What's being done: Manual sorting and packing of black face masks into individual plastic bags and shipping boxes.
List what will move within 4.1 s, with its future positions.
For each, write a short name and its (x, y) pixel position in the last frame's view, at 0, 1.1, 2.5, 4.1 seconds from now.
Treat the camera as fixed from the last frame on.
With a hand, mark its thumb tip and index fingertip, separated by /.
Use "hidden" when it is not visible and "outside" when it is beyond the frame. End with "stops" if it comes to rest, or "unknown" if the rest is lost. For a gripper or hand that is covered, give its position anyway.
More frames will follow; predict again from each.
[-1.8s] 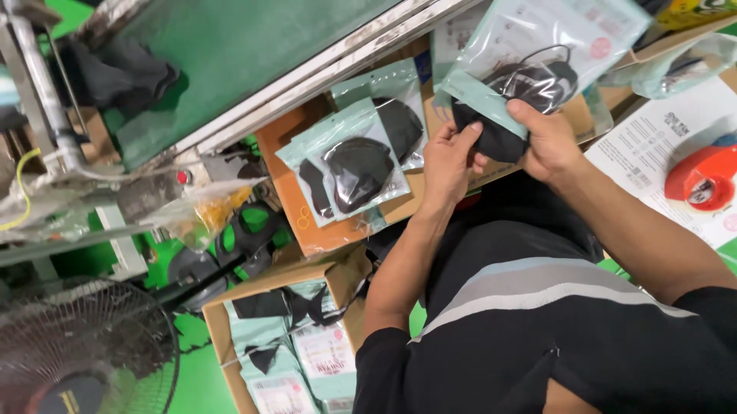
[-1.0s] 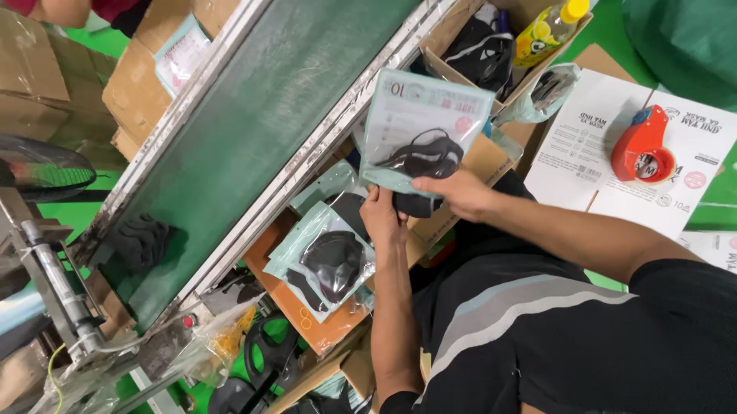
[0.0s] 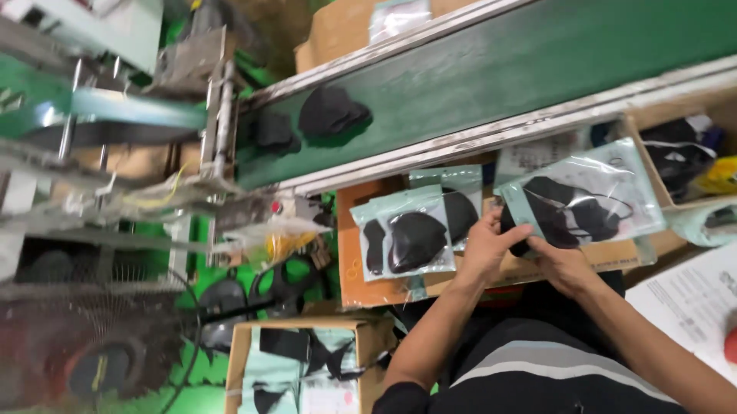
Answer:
mint and clear plastic pouch: (582, 198) (554, 281) (557, 225) (515, 169)
stack of black face masks: (558, 213) (560, 291) hidden (519, 170)
left hand: (527, 229)/(521, 210) (534, 285)/(542, 267) (522, 248)/(534, 229) (482, 179)/(484, 173)
right hand: (534, 239)/(526, 231) (559, 260)/(551, 251) (585, 242)/(564, 224) (589, 143)/(574, 140)

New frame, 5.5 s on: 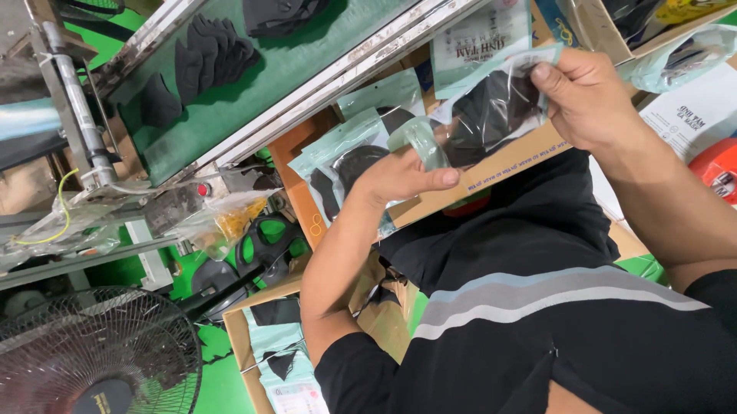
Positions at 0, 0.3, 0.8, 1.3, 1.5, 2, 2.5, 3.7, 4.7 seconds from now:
mint and clear plastic pouch: (481, 109) (486, 105) (474, 153) (487, 153) (486, 170) (490, 175) (490, 170) (380, 144) (386, 141)
stack of black face masks: (489, 115) (488, 113) (468, 157) (493, 165) (493, 185) (495, 190) (489, 186) (382, 149) (385, 148)
stack of black face masks: (282, 14) (282, 14) (282, 14) (282, 14) hidden hidden hidden hidden outside
left hand: (454, 177)/(450, 129) (474, 148)/(462, 114) (483, 175)/(466, 175) (475, 169)/(462, 131) (479, 180)/(473, 169) (478, 183)/(477, 172) (465, 183)/(460, 173) unknown
right hand: (540, 70)/(518, 63) (523, 89)/(514, 74) (520, 132)/(513, 76) (510, 149)/(508, 141) (510, 163)/(507, 153) (510, 172)/(498, 164) (510, 163)/(507, 154) (398, 195)/(383, 145) (413, 20)/outside

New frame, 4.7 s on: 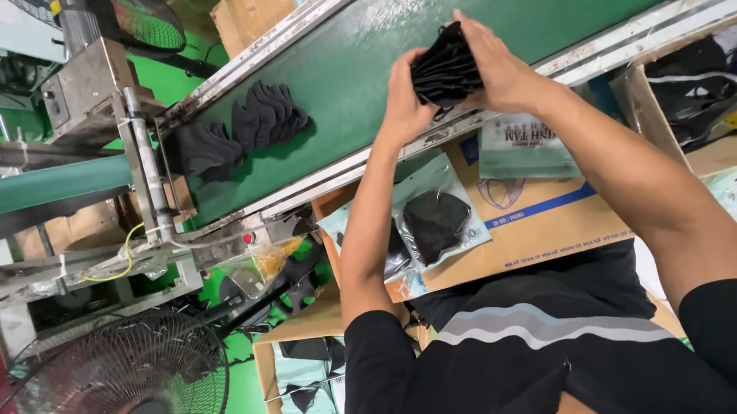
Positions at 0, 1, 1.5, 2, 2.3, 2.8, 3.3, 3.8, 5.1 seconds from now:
mint and clear plastic pouch: (527, 144) (536, 121) (530, 125) (502, 160) (502, 158) (531, 156) (553, 168) (572, 151) (493, 235)
stack of black face masks: (446, 69) (460, 204) (508, 213) (527, 222) (529, 224) (519, 251) (529, 262) (531, 236) (487, 262)
left hand: (440, 92)/(421, 48) (425, 176)/(446, 151) (474, 190)/(468, 165) (499, 196)/(501, 185) (504, 199)/(502, 193) (513, 208)/(508, 193) (517, 221)/(510, 199) (509, 221)/(511, 210) (486, 242)/(486, 234)
right hand: (457, 99)/(464, 7) (535, 160)/(532, 151) (533, 166)/(532, 158) (533, 196)/(538, 178) (541, 183)/(545, 170) (553, 211)/(554, 199) (563, 205)/(554, 163) (558, 192)/(567, 151) (532, 298)/(523, 274)

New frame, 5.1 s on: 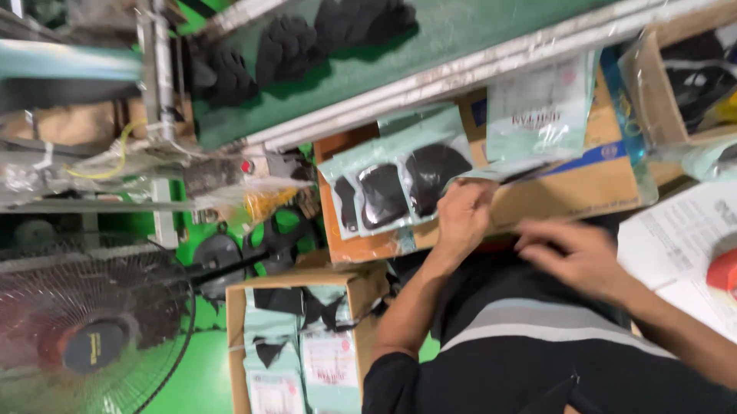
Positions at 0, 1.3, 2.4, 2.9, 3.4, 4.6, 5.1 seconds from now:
mint and clear plastic pouch: (501, 176) (520, 206) (449, 150) stops
stack of black face masks: (495, 187) (521, 222) (450, 158) stops
mint and clear plastic pouch: (539, 113) (539, 113) (539, 113) (539, 113) (539, 113) (501, 113) (541, 116)
stack of black face masks: (363, 21) hidden outside outside outside (531, 149) (532, 179)
left hand: (491, 192)/(493, 183) (485, 212)/(491, 201) outside (489, 5)/outside (490, 22)/outside (499, 159)/(492, 147) (507, 173)/(499, 163)
right hand: (526, 252)/(521, 230) (543, 199)/(535, 196) (452, 193)/(460, 144) (526, 1)/outside (509, 41)/outside (541, 156)/(546, 140) (538, 174)/(545, 163)

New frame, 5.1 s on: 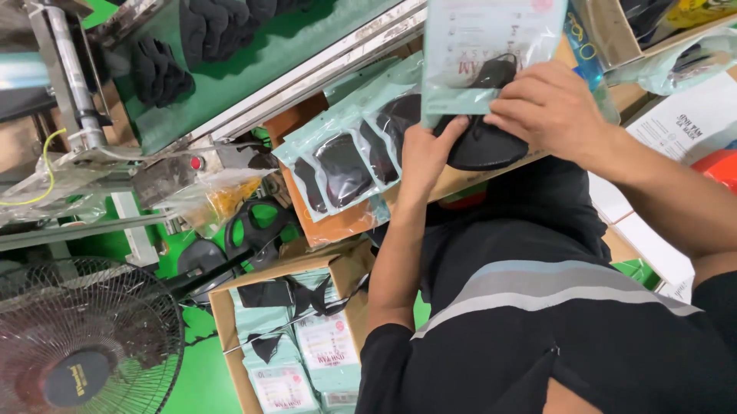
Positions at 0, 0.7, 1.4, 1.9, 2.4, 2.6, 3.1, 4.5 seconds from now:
mint and clear plastic pouch: (489, 52) (481, 74) (491, 201) (586, 182) (548, 128) (546, 128) (545, 135) (400, 77)
stack of black face masks: (486, 121) (484, 116) (512, 228) hidden hidden hidden hidden (404, 84)
left hand: (464, 120)/(456, 112) (457, 142)/(456, 146) (473, 203)/(475, 201) (514, 181)/(528, 160) (534, 130)/(551, 115) (531, 127)/(548, 112) (526, 139)/(544, 122) (442, 94)/(428, 68)
right hand: (494, 114)/(498, 101) (494, 124)/(489, 102) (523, 219)/(524, 182) (544, 183)/(555, 175) (557, 134)/(571, 120) (554, 135)/(564, 118) (559, 142)/(564, 128) (426, 140)/(429, 95)

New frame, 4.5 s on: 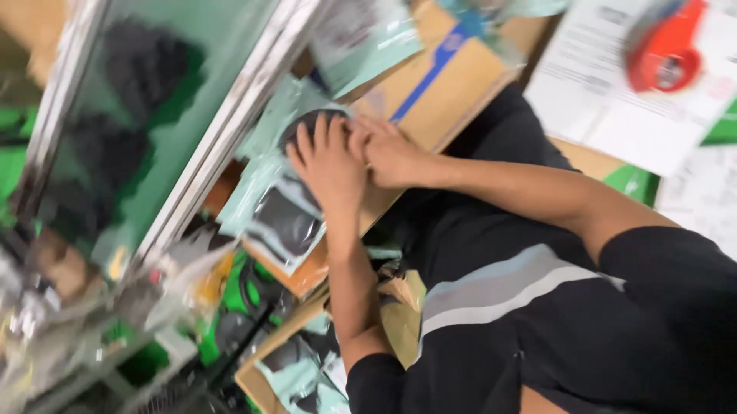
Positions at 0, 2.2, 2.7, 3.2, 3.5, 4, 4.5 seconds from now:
stack of black face masks: (316, 138) (308, 123) stops
white printed cardboard box: (633, 80) (710, 98) (674, 103) (624, 125) (607, 95) (611, 91) (566, 109)
red tape dispenser: (666, 48) outside outside outside outside outside outside
left hand: (354, 132)/(329, 115) (607, 130)/(621, 111) (599, 106)/(592, 94) (621, 58)/(614, 37) (642, 11)/outside (657, 106)/(628, 34) (573, 135)/(570, 97)
right hand: (364, 172)/(347, 132) outside (733, 113)/outside (632, 179)/(697, 176) (636, 146)/outside (658, 126)/outside outside

